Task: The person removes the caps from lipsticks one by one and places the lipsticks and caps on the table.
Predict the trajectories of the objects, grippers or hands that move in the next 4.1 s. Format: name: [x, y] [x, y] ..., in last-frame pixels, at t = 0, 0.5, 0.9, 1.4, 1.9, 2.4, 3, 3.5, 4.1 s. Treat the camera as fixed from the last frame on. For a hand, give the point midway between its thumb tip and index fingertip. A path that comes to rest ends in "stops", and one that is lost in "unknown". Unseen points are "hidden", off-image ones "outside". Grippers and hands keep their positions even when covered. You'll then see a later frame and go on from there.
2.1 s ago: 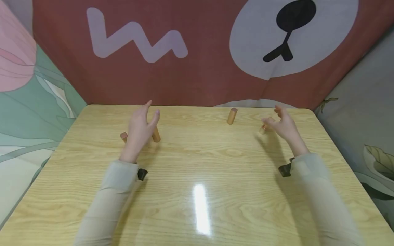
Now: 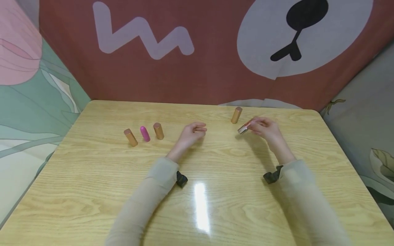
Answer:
red lipstick in shiny metal base: [243, 130] [225, 136] [219, 137] [218, 136] [217, 136] [219, 137] [217, 136] [212, 134] [203, 133]
clear pink lipstick cap: [249, 124] [231, 129] [225, 129] [223, 129] [222, 128] [224, 128] [226, 126] [232, 125] [239, 125]
left hand: [207, 128] [219, 138] [222, 138] [221, 136] [220, 136] [222, 136] [220, 137] [215, 135] [206, 132]
right hand: [253, 121] [235, 126] [228, 128] [226, 126] [225, 126] [227, 124] [228, 124] [234, 123] [242, 122]

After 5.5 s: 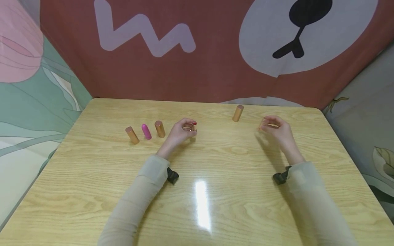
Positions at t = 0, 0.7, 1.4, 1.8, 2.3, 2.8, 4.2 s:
clear pink lipstick cap: [262, 126] [270, 128] [273, 132] stops
left hand: [198, 127] [196, 129] [196, 131] [196, 132] [196, 131] [192, 131] [164, 116]
right hand: [264, 122] [272, 125] [276, 129] stops

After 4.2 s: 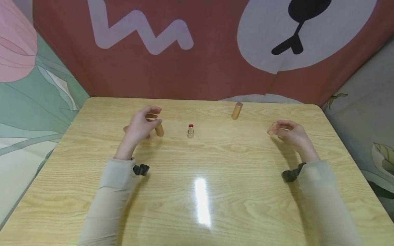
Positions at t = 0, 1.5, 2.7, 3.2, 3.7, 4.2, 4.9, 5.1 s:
bronze lipstick body: [159, 131] [160, 130] [175, 118] [188, 118] [200, 123] [208, 125] stops
short bronze lipstick cap: hidden [158, 123] [164, 113] [178, 113] [190, 118] [198, 119] stops
left hand: [162, 115] [162, 121] [167, 111] [180, 111] [192, 115] [200, 117] [204, 118] [205, 120]
right hand: [276, 127] [256, 118] [238, 113] [224, 114] [215, 119] [209, 124] [207, 127] [207, 127]

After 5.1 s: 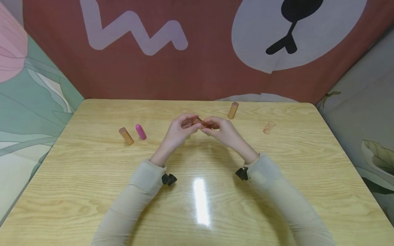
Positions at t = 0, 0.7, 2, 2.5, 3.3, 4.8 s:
bronze lipstick body: [205, 125] [205, 131] [203, 127] [204, 128] [209, 129] [220, 125]
short bronze lipstick cap: [196, 119] [196, 119] [196, 117] [196, 117] [188, 116] [172, 117]
left hand: [201, 120] [201, 119] [201, 117] [200, 116] [192, 113] [176, 116]
right hand: [203, 127] [203, 128] [204, 127] [205, 129] [211, 129] [222, 125]

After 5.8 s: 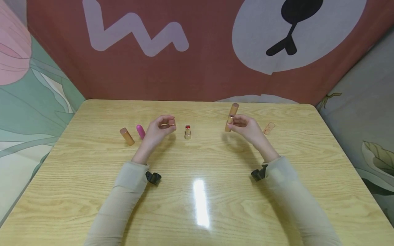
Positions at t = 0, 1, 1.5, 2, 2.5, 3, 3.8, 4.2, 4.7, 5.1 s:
bronze lipstick body: [229, 124] [244, 124] [250, 124] [252, 127] stops
short bronze lipstick cap: [172, 123] [171, 126] [170, 126] [169, 128] [168, 129] [169, 131] stops
left hand: [175, 123] [175, 125] [174, 126] [173, 128] [173, 129] stops
right hand: [231, 122] [246, 122] [252, 122] [256, 124] stops

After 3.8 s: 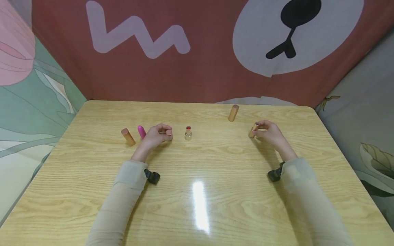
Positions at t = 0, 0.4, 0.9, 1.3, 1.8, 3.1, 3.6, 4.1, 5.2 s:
bronze lipstick tube: [128, 137] [128, 137] [128, 137] [128, 137] [128, 137] [128, 137] [129, 137] [127, 134] [140, 113]
left hand: [173, 133] [173, 133] [173, 133] [172, 132] [169, 126] [128, 124] [128, 130] [126, 128] [133, 109]
right hand: [256, 129] [255, 129] [256, 128] [256, 127] [257, 127] [261, 124] [262, 119] [257, 116] [240, 112]

